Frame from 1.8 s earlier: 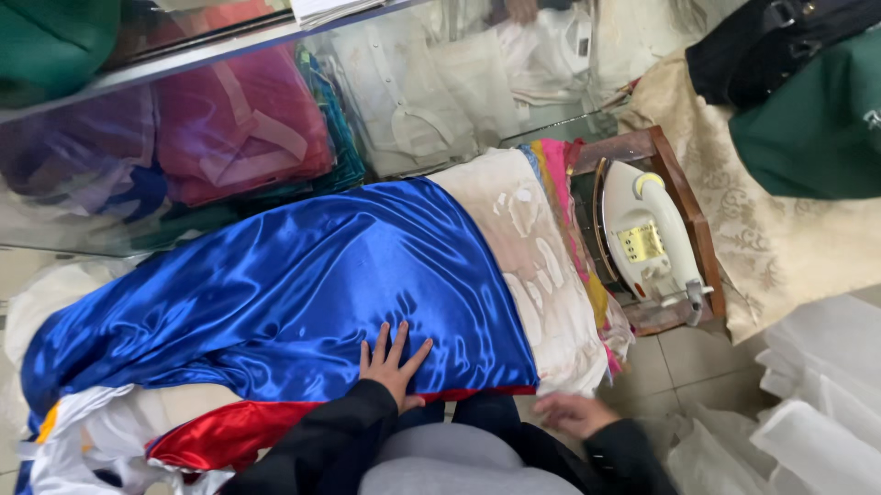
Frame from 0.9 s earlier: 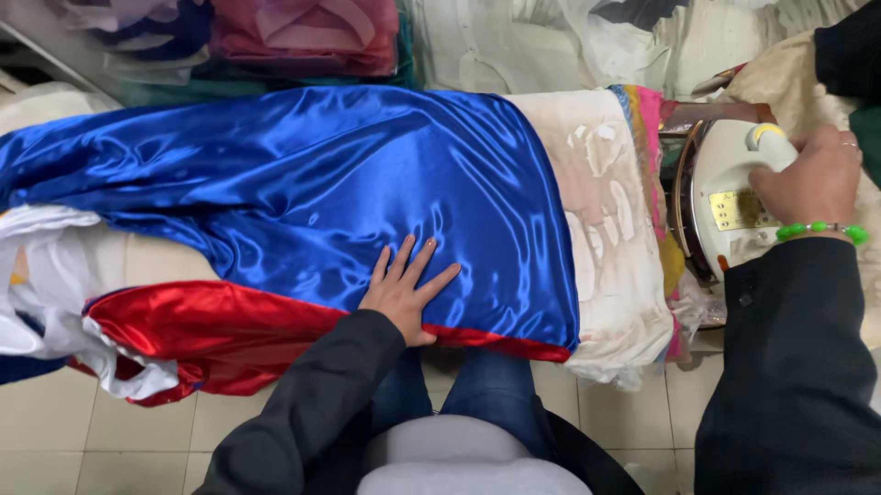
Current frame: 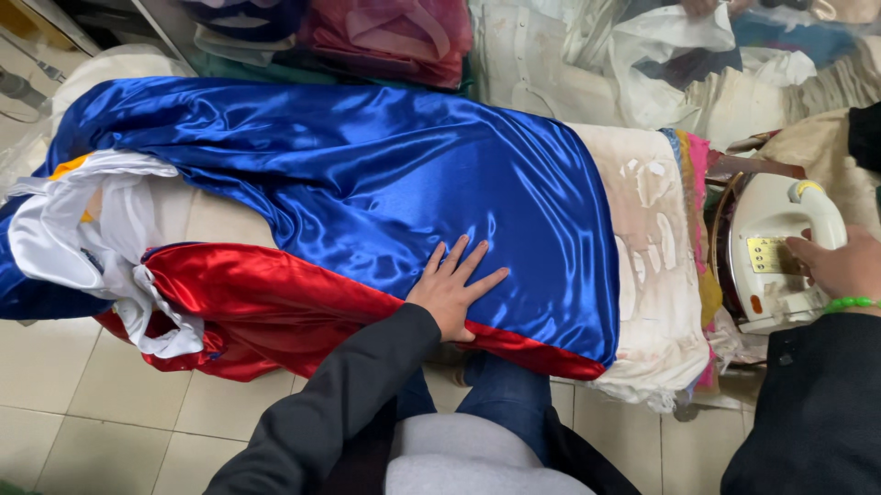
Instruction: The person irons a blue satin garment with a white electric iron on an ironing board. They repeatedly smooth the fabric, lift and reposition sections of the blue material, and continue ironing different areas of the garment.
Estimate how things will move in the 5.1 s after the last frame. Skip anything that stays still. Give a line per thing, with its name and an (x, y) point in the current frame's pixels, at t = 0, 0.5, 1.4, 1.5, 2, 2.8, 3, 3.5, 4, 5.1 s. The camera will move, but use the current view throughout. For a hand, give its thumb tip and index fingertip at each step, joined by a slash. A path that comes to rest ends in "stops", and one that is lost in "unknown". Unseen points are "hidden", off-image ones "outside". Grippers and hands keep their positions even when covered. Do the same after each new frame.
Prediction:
white electric iron: (780, 247) (777, 246) (777, 249) (774, 249) (768, 251) (750, 245) stops
left hand: (470, 337)/(507, 270) (468, 337)/(505, 270) (469, 334)/(499, 280) (468, 335)/(498, 282) (464, 336)/(492, 294) stops
right hand: (789, 238)/(807, 246) (789, 236)/(803, 245) (788, 240)/(802, 255) (786, 239)/(801, 258) (786, 243)/(805, 252) (770, 240)/(792, 238) stops

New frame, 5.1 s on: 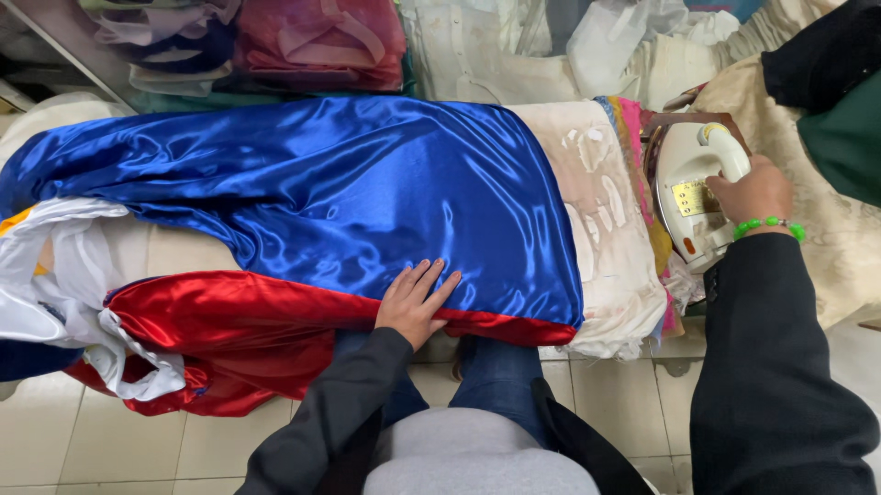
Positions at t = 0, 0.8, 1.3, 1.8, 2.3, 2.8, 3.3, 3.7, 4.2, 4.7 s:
white electric iron: (698, 191) (689, 185) (524, 190) (521, 227) (504, 230) (505, 207) (565, 263) (548, 187) (551, 224) (524, 168)
right hand: (710, 180)/(737, 178) (707, 182)/(750, 119) (544, 179)/(532, 134) (522, 225)/(510, 168) (500, 216)/(501, 167) (503, 190)/(519, 149) (569, 249)/(596, 206) (548, 162)/(572, 121) (555, 205)/(580, 179) (527, 141)/(550, 116)

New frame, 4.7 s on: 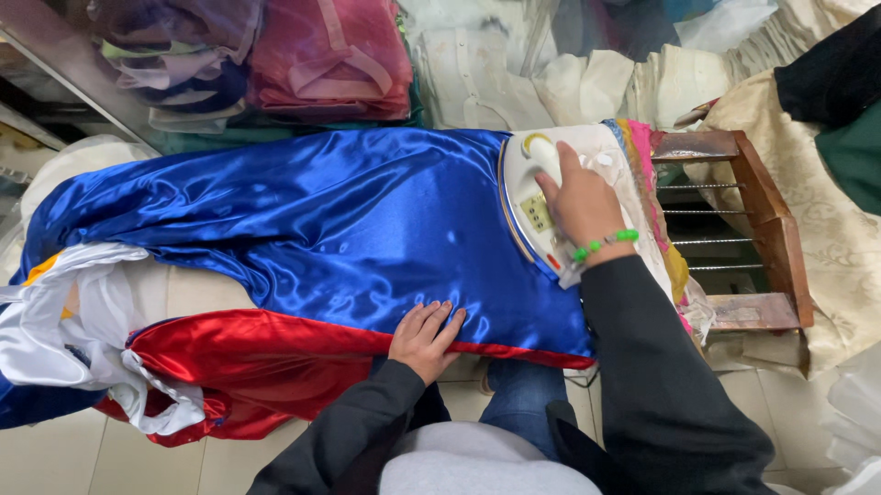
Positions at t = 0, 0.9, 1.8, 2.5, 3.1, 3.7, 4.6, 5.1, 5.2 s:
white electric iron: (537, 202) (480, 183) (473, 191) (495, 239) (499, 259) (537, 195) (466, 242) (440, 255) (451, 277)
left hand: (462, 346)/(464, 311) (465, 345)/(462, 313) (465, 345)/(459, 317) (466, 343)/(460, 318) (467, 345)/(459, 319) (465, 348)/(458, 321) (460, 353)/(454, 336) stops
right hand: (539, 176)/(561, 149) (489, 163)/(494, 131) (480, 173)/(483, 139) (510, 226)/(509, 189) (514, 252)/(508, 212) (547, 173)/(552, 141) (477, 228)/(465, 192) (454, 240)/(434, 203) (475, 265)/(448, 226)

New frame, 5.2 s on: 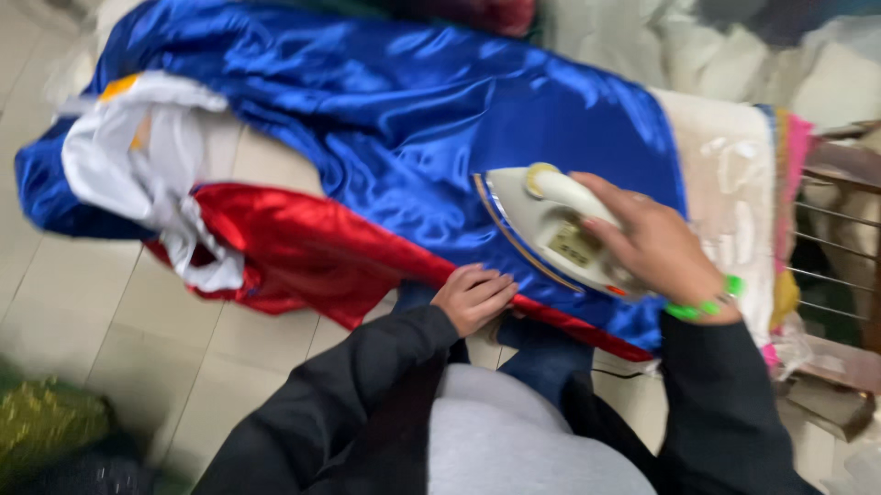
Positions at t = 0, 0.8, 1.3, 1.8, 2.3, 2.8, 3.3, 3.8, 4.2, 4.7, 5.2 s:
white electric iron: (553, 230) (473, 172) (588, 278) (529, 212) (661, 166) (685, 247) (672, 179) (659, 268) (656, 237) (612, 295) (586, 246)
left hand: (512, 304)/(515, 288) (451, 263)/(457, 256) (319, 129)/(306, 139) (331, 129)/(314, 134) (327, 129)/(310, 134) (327, 131)/(313, 131) (326, 131)/(312, 131) (323, 128)/(303, 128) (317, 135)/(302, 127) stops
right hand: (588, 224)/(571, 172) (492, 155)/(476, 110) (629, 289)/(610, 236) (545, 203)/(538, 155) (685, 141)/(707, 99) (709, 240)/(740, 197) (700, 155)/(730, 117) (685, 262)/(705, 215) (678, 230)/(699, 180) (638, 314)/(625, 258) (608, 244)/(602, 192)

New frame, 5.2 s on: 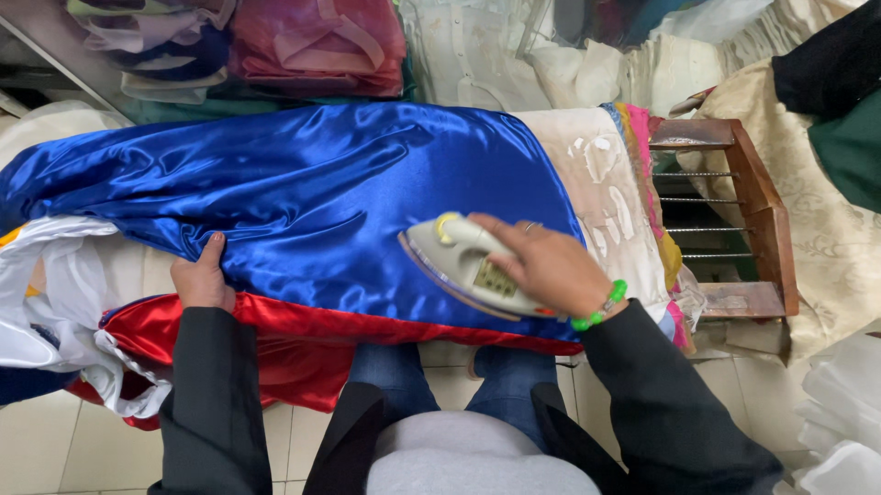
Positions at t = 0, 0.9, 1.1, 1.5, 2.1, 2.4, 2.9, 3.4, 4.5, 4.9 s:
white electric iron: (472, 265) (507, 291) (479, 279) (499, 179) (547, 292) (526, 187) (496, 262) (449, 239) (728, 195) (723, 192)
right hand: (489, 258)/(472, 215) (524, 286)/(503, 240) (492, 276)/(474, 234) (507, 163)/(511, 121) (566, 293)/(567, 246) (536, 173)/(543, 135) (510, 262)/(499, 214) (459, 231)/(445, 188) (751, 176)/(772, 145) (730, 138)/(768, 135)

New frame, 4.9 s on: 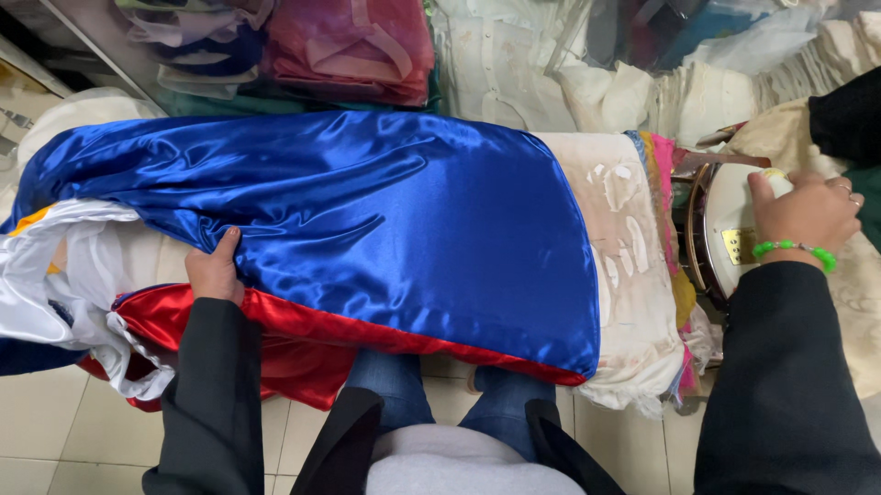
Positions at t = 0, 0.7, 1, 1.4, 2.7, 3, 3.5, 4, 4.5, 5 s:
white electric iron: (743, 231) (750, 243) (750, 243) (750, 243) (750, 243) (750, 243) (742, 241) (672, 233) (546, 260) (559, 238)
left hand: (236, 227)/(225, 226) (243, 226)/(229, 227) (248, 285)/(233, 274) (122, 234)/(128, 234) (179, 242)/(159, 221) (198, 250)/(187, 235) (252, 292)/(237, 268) (268, 309)/(248, 264) stops
right hand: (755, 178)/(795, 178) (567, 232)/(584, 228) (597, 313)/(614, 317) (591, 355)/(608, 354) (539, 201)/(527, 176) (637, 204)/(656, 167) (750, 236)/(783, 232) (692, 220)/(720, 206) (588, 260)/(591, 235) (588, 229)/(590, 209)

